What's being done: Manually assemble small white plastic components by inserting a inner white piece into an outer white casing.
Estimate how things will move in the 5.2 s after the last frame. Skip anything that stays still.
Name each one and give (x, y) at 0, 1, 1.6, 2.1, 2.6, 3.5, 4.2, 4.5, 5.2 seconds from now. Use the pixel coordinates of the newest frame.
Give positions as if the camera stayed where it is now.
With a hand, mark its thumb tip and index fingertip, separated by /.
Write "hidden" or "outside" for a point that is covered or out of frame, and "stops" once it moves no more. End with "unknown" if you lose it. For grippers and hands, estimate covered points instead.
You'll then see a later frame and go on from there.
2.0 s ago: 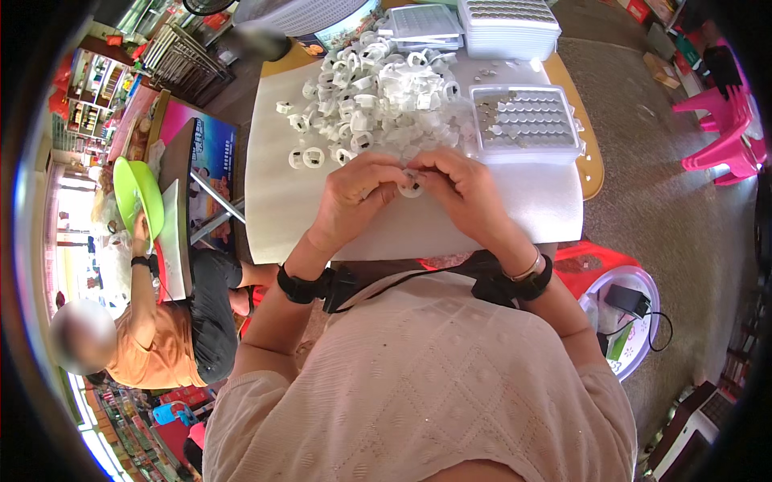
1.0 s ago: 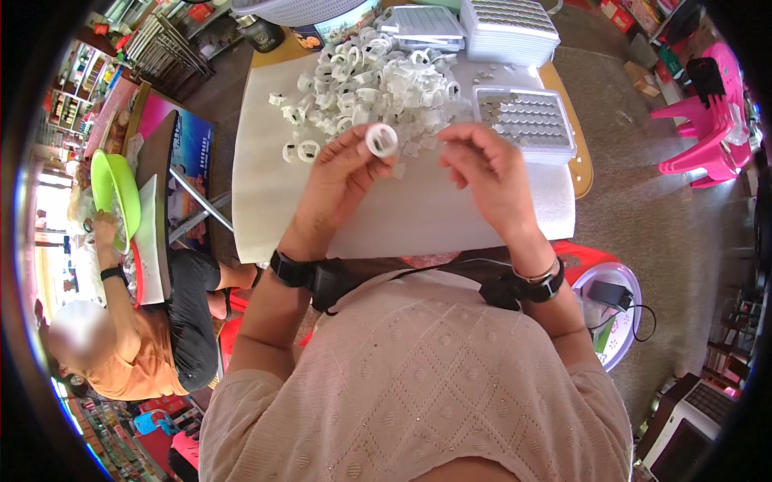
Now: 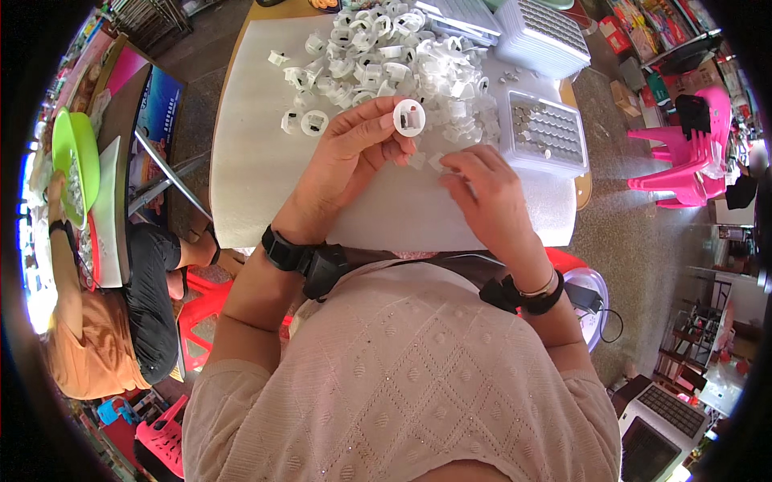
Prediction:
white round plastic casing: (409, 117) (407, 126) (425, 137) (443, 159) (419, 143) (433, 147) (436, 160) (436, 162) (435, 154)
left hand: (387, 117)/(409, 104) (389, 127)/(410, 113) (403, 134)/(427, 122) (429, 154)/(451, 145) (403, 138)/(423, 127) (414, 140)/(442, 133) (426, 156)/(451, 143) (426, 157)/(453, 145) (422, 145)/(439, 136)
right hand: (454, 181)/(453, 168) (552, 143)/(552, 138) (477, 155)/(482, 146) (450, 158)/(459, 147) (564, 153)/(564, 149) (449, 154)/(452, 149) (446, 160)/(448, 146) (446, 162)/(450, 147) (444, 157)/(443, 134)

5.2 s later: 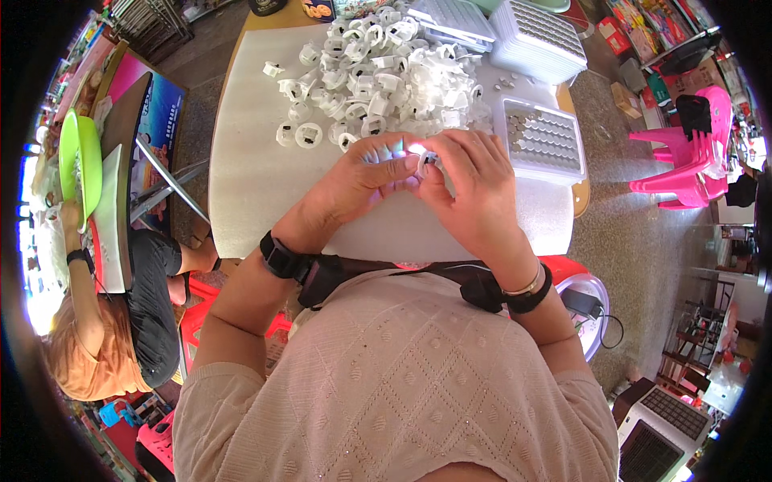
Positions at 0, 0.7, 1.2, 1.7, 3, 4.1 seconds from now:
white round plastic casing: (426, 164) (425, 162) (436, 153) (415, 133) (428, 151) (426, 149)
small translucent white inner piece: hidden hidden hidden (431, 173) (431, 152) (426, 148)
left hand: (413, 155)/(431, 145) (414, 151)/(437, 146) (414, 146)/(439, 138) (395, 133)/(418, 124) (412, 153)/(434, 138) (415, 162)/(426, 139)
right hand: (435, 167)/(433, 144) (428, 174)/(426, 145) (450, 150)/(445, 147) (442, 181)/(442, 168) (448, 165)/(450, 157) (436, 163)/(441, 143)

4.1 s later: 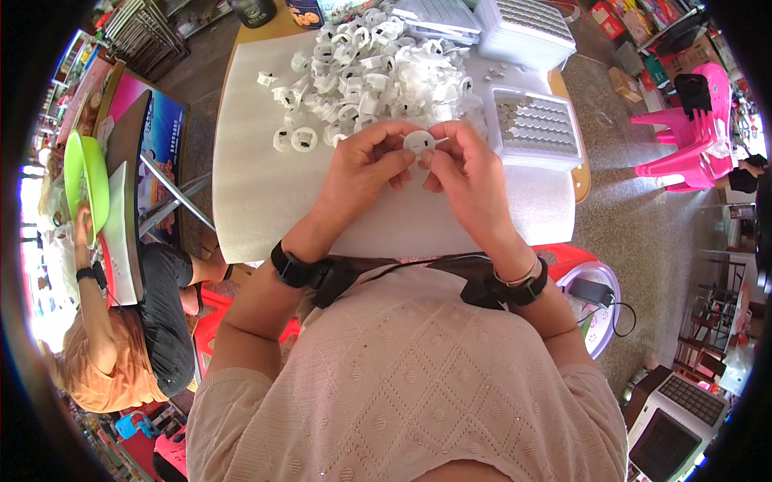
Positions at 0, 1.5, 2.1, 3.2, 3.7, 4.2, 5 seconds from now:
white round plastic casing: (343, 142) (343, 142) (402, 166) (496, 122) (490, 119) (493, 130) (485, 119)
left hand: (409, 157)/(418, 134) (334, 121)/(336, 109) (394, 156)/(394, 146) (479, 109)/(499, 103) (474, 111)/(491, 102) (474, 118)/(491, 113) (470, 103)/(495, 109)
right hand: (430, 156)/(433, 137) (435, 170)/(432, 163) (430, 171)/(430, 159) (532, 102)/(532, 100) (540, 115)/(540, 108) (509, 135)/(511, 127) (543, 110)/(543, 104)

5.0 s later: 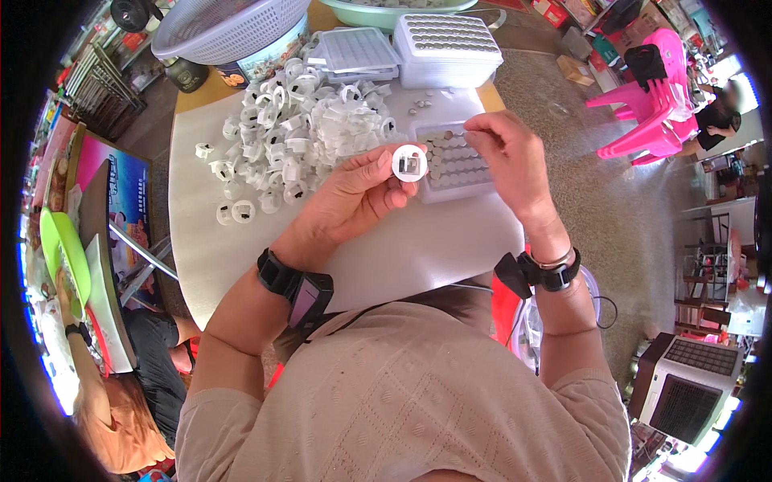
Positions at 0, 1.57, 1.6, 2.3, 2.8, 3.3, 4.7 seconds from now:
white round plastic casing: (409, 163) (420, 185) (420, 185) (415, 175) (412, 175) (414, 190) (319, 195)
left hand: (388, 153)/(419, 149) (419, 180)/(439, 159) (419, 179)/(439, 160) (407, 166)/(422, 157) (403, 169)/(424, 163) (400, 167)/(427, 175) (300, 202)/(314, 180)
right hand: (473, 136)/(472, 129) (433, 184)/(428, 168) (433, 184)/(427, 167) (427, 177)/(423, 156) (419, 194)/(419, 158) (432, 179)/(429, 166) (395, 207)/(381, 191)

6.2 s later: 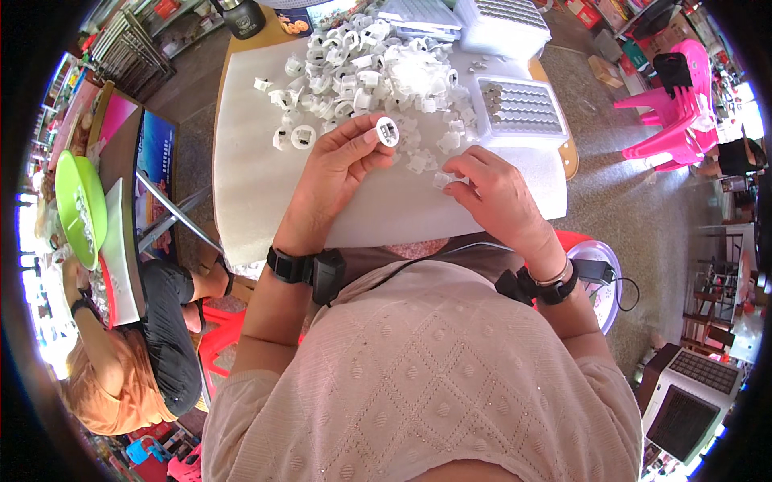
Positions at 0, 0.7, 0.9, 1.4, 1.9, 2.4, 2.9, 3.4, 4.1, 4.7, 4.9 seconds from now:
white round plastic casing: (387, 131) (387, 132) (385, 130) (395, 143) (397, 144) (402, 138) (406, 140) (404, 121) hidden hidden hidden
white round plastic casing: hidden hidden hidden hidden hidden hidden hidden hidden hidden (431, 156) (452, 140)
small translucent white inner piece: (443, 181) (441, 172) (439, 171) (411, 147) (400, 144) (402, 137) (406, 139) (403, 120) hidden hidden hidden
left hand: (372, 133)/(385, 119) (369, 133)/(382, 119) (367, 131)/(381, 118) (376, 147)/(394, 127) (379, 148)/(397, 128) (389, 152)/(394, 132) (400, 149)/(399, 133) (397, 121)/(400, 115) (335, 117)/(335, 110) (417, 142)/(421, 134) (435, 131)/(443, 121)
right hand: (454, 189)/(456, 178) (467, 171)/(466, 165) (454, 176)/(451, 169) (432, 151)/(430, 143) (420, 153)/(417, 139) (420, 147)/(424, 131) (422, 147)/(424, 138) (439, 157)/(437, 145) (447, 168)/(442, 157) (455, 149)/(455, 136) (469, 142)/(467, 136)

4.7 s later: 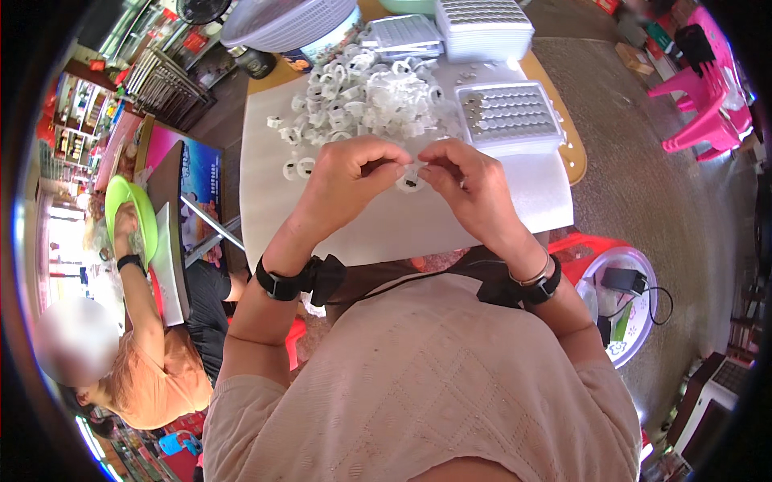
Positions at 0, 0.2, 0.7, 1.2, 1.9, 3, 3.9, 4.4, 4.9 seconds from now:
white round plastic casing: (410, 177) (430, 159) (440, 123) (442, 116) (449, 130) (448, 130) (456, 142) (457, 147) (449, 140)
left hand: (396, 165)/(401, 157) (412, 153)/(422, 141) (426, 124)/(442, 112) (425, 118)/(443, 106) (434, 130)/(457, 119) (430, 130)/(453, 118) (447, 144)/(469, 128) (450, 148)/(471, 135) (440, 136)/(457, 128)
right hand: (431, 168)/(432, 155) (447, 159)/(447, 153) (519, 120)/(518, 116) (489, 111)/(494, 113) (459, 132)/(462, 126) (493, 134)/(494, 133) (466, 137)/(465, 124) (462, 150)/(462, 138) (456, 143)/(449, 120)

